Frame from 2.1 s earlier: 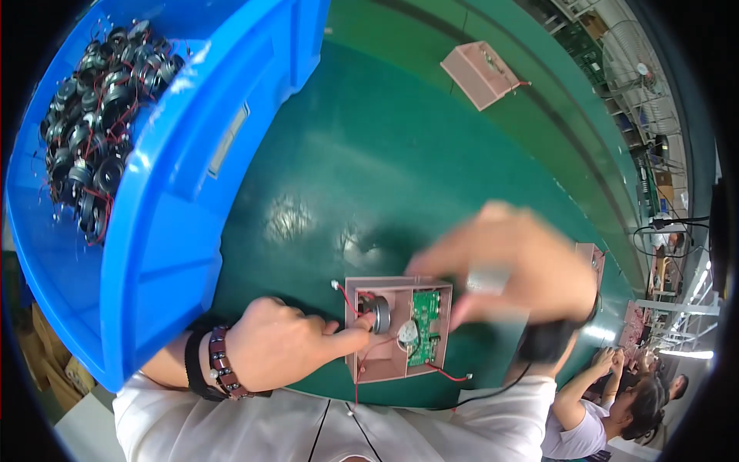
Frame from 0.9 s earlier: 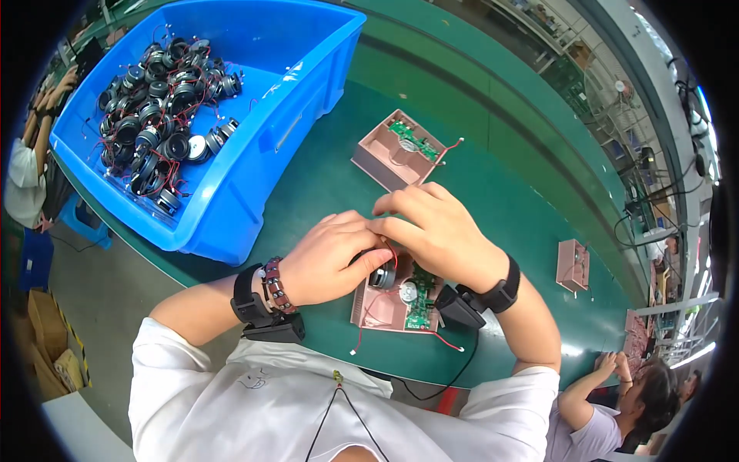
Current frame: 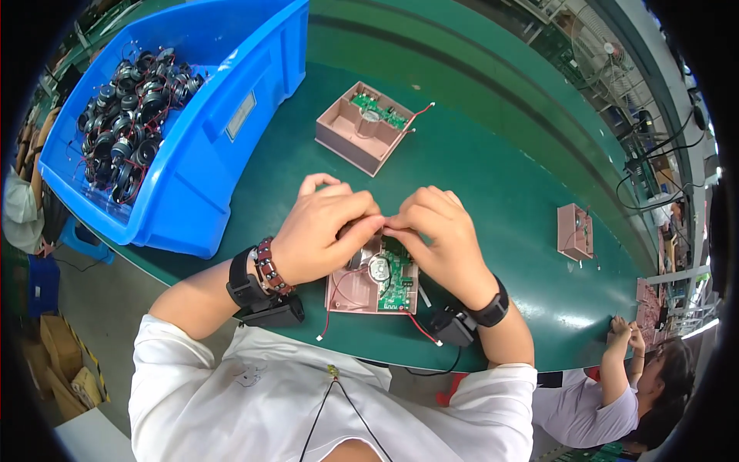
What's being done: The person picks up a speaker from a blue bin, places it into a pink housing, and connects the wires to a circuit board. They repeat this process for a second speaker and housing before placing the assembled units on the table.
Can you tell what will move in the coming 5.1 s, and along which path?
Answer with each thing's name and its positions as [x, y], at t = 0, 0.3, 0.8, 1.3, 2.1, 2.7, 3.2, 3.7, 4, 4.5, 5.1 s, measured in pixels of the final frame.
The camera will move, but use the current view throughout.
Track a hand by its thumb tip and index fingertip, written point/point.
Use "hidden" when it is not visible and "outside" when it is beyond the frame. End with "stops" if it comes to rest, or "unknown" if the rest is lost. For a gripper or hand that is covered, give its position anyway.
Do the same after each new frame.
left hand: [375, 225]/[370, 225] [369, 222]/[363, 223] [377, 234]/[371, 234] [374, 225]/[369, 216] [361, 222]/[368, 209] [356, 220]/[365, 212] [351, 221]/[361, 218] [352, 222]/[361, 224] [352, 222]/[361, 224] [349, 219]/[364, 210] [344, 209]/[361, 194]
right hand: [393, 229]/[392, 219] [386, 232]/[389, 218] [397, 230]/[396, 222] [391, 244]/[395, 237] [397, 248]/[400, 239] [395, 250]/[399, 240] [395, 249]/[398, 241] [388, 250]/[393, 244] [391, 247]/[395, 241] [395, 240]/[400, 237] [400, 241]/[399, 233]

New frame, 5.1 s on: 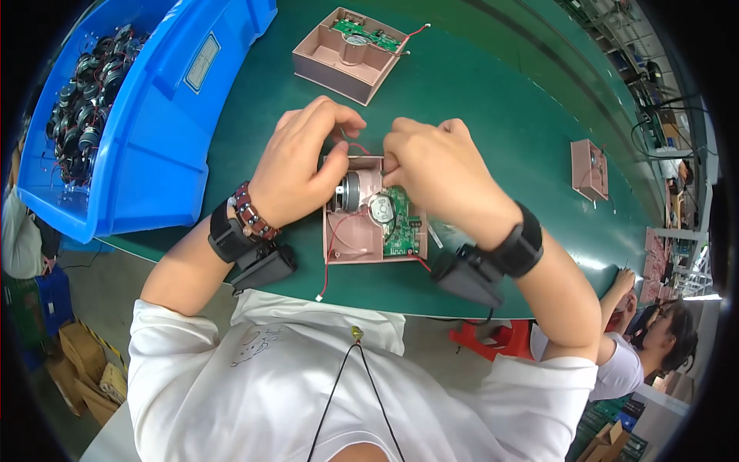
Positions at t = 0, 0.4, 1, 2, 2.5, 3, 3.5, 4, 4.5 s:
pink housing with circuit board: [375, 211] [373, 212] [373, 207] hidden hidden hidden hidden [657, 194] [657, 194]
pink housing with circuit board: [350, 55] [350, 55] [350, 55] [365, 74] [371, 83] [377, 92] [383, 101] [363, 128] [399, 212]
round black speaker with wires: hidden hidden hidden hidden hidden hidden [93, 70] outside [433, 147]
left hand: [336, 144]/[354, 124] [333, 137]/[347, 118] [339, 128]/[346, 114] [386, 133]/[391, 100] [392, 141]/[395, 128] [390, 141]/[393, 126] [417, 148]/[414, 113] [380, 204]/[389, 184] [366, 205]/[371, 166]
right hand: [405, 175]/[403, 166] [391, 181]/[398, 173] [395, 195]/[403, 180] [109, 99]/[97, 90] [149, 132]/[126, 137] [151, 117]/[126, 127] [111, 74]/[83, 71] unknown

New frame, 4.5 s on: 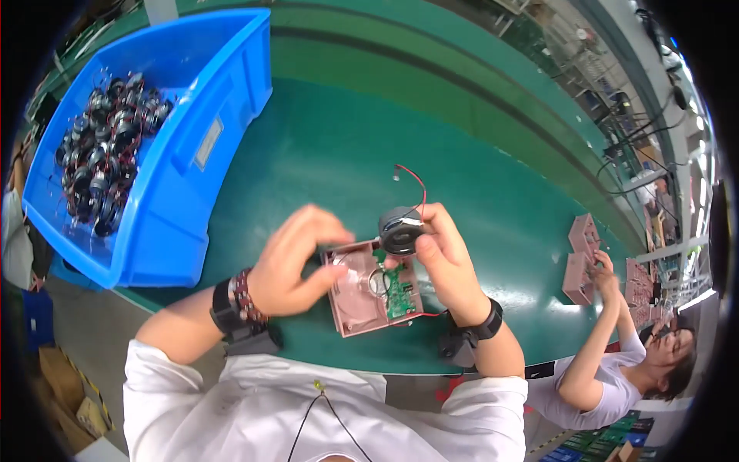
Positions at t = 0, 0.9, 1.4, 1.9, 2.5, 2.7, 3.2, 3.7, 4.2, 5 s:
pink housing with circuit board: [373, 286] [365, 288] [365, 285] [363, 283] [363, 283] [362, 281] [360, 281] [370, 285] [388, 277] [385, 285]
pink housing with circuit board: hidden hidden hidden hidden hidden hidden hidden [375, 81] [409, 60] [376, 110]
round black speaker with wires: [401, 230] [369, 263] [362, 269] [362, 275] [362, 276] [363, 277] [364, 276] [360, 276] [354, 266] [351, 263]
left hand: [346, 281]/[350, 248] [347, 253]/[348, 206] [344, 247]/[348, 243] [348, 259]/[352, 245] [353, 305]/[358, 246] [351, 306]/[357, 246] [350, 297]/[358, 246] [352, 274]/[366, 246] [399, 92]/[403, 73] [399, 131]/[395, 123]
right hand: [424, 232]/[401, 218] [361, 294]/[369, 242] [375, 292]/[376, 262] [370, 292]/[374, 262] [368, 294]/[372, 266] [367, 293]/[372, 264] [365, 292]/[370, 265] [374, 288]/[371, 261] [388, 253]/[388, 231] [406, 223]/[407, 212]

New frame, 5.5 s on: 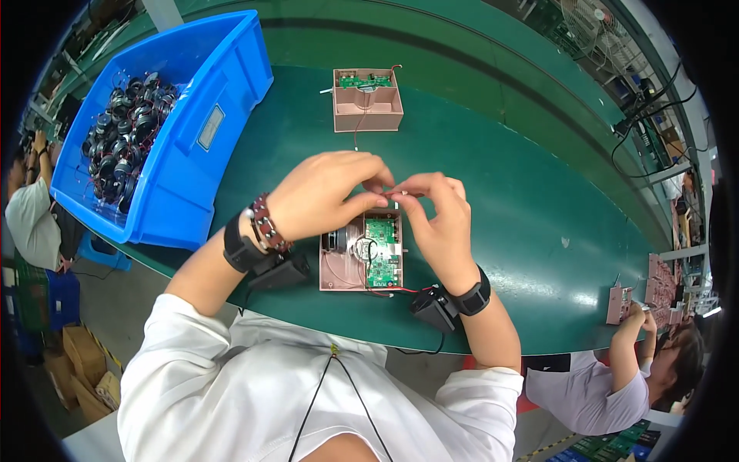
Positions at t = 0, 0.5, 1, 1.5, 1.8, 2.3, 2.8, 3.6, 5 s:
pink housing with circuit board: [361, 251] [361, 251] [361, 251] [359, 252] [360, 252] [361, 253] [359, 253] [419, 239] [551, 203]
round black speaker with wires: [336, 240] [339, 239] [341, 238] [343, 244] [343, 246] [343, 246] [342, 240] [405, 225] hidden
left hand: [381, 202]/[378, 193] [374, 205]/[366, 200] [359, 206]/[353, 196] [340, 206]/[334, 204] [340, 207]/[335, 207] [340, 206]/[334, 208] [341, 204]/[340, 209] [338, 173]/[339, 167] [346, 173]/[372, 181]
right hand: [401, 198]/[405, 190] [391, 211]/[396, 202] [394, 221]/[395, 216] [394, 237]/[390, 228] [391, 242]/[388, 230] [392, 242]/[387, 232] [392, 233]/[385, 226] [417, 284]/[416, 280] [123, 44]/[138, 73]

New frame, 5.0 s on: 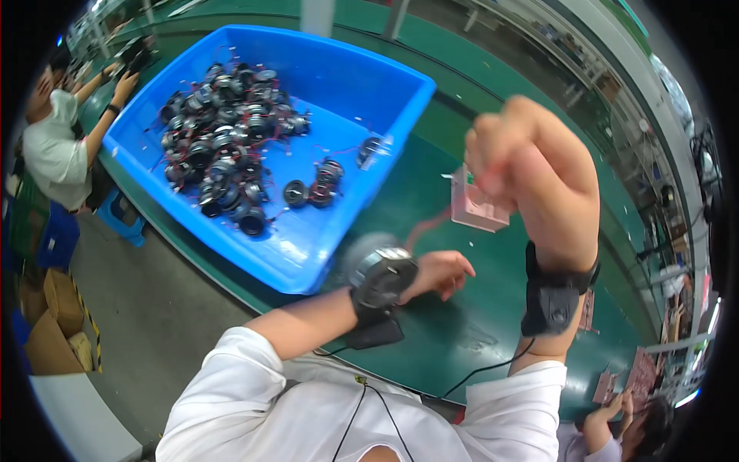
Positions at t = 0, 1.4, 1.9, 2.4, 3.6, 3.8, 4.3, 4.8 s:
pink housing with circuit board: [478, 199] [478, 199] [478, 199] [445, 305] [453, 293] stops
round black speaker with wires: [380, 270] [454, 285] [463, 314] [464, 270] [450, 272] [446, 273] stops
left hand: [462, 264]/[470, 272] [454, 316]/[458, 266] [457, 337]/[486, 297] [423, 313]/[426, 268] [417, 323]/[413, 304] [417, 326]/[411, 307] [416, 328]/[410, 309] [422, 326]/[437, 283]
right hand: [505, 147]/[486, 181] [452, 312]/[478, 270] [488, 310]/[455, 279] [456, 286]/[474, 257] [447, 287]/[461, 270] [447, 286]/[459, 269] [446, 285]/[453, 264] [446, 287]/[452, 269]

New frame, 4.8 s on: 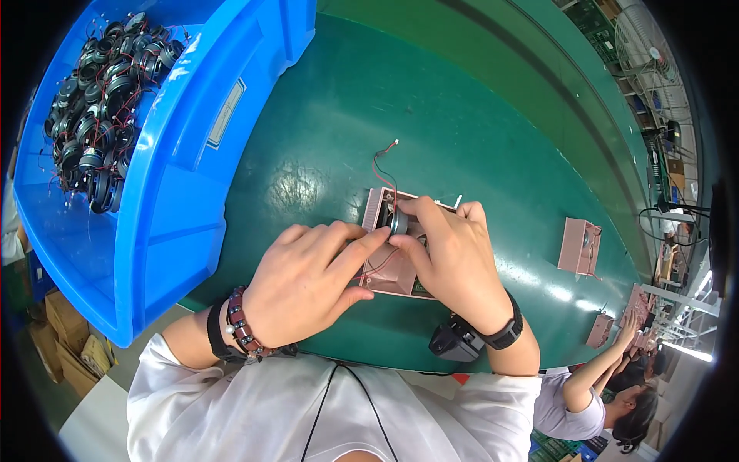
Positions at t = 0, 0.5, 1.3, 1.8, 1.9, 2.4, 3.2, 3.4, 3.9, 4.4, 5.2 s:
left hand: [365, 297]/[379, 237] [363, 296]/[383, 227] [374, 285]/[381, 229] [379, 251]/[382, 222] [376, 246]/[380, 219] [367, 233]/[376, 202] [409, 220]/[410, 216] [413, 223]/[408, 217] [416, 231]/[407, 219] [395, 188]/[389, 164] [395, 188]/[391, 169]
right hand: [400, 236]/[407, 209] [400, 239]/[407, 212] [395, 251]/[408, 221] [411, 237]/[417, 208] [429, 234]/[419, 207] [422, 141]/[414, 131] [436, 218]/[448, 220] [433, 219]/[443, 219] stops

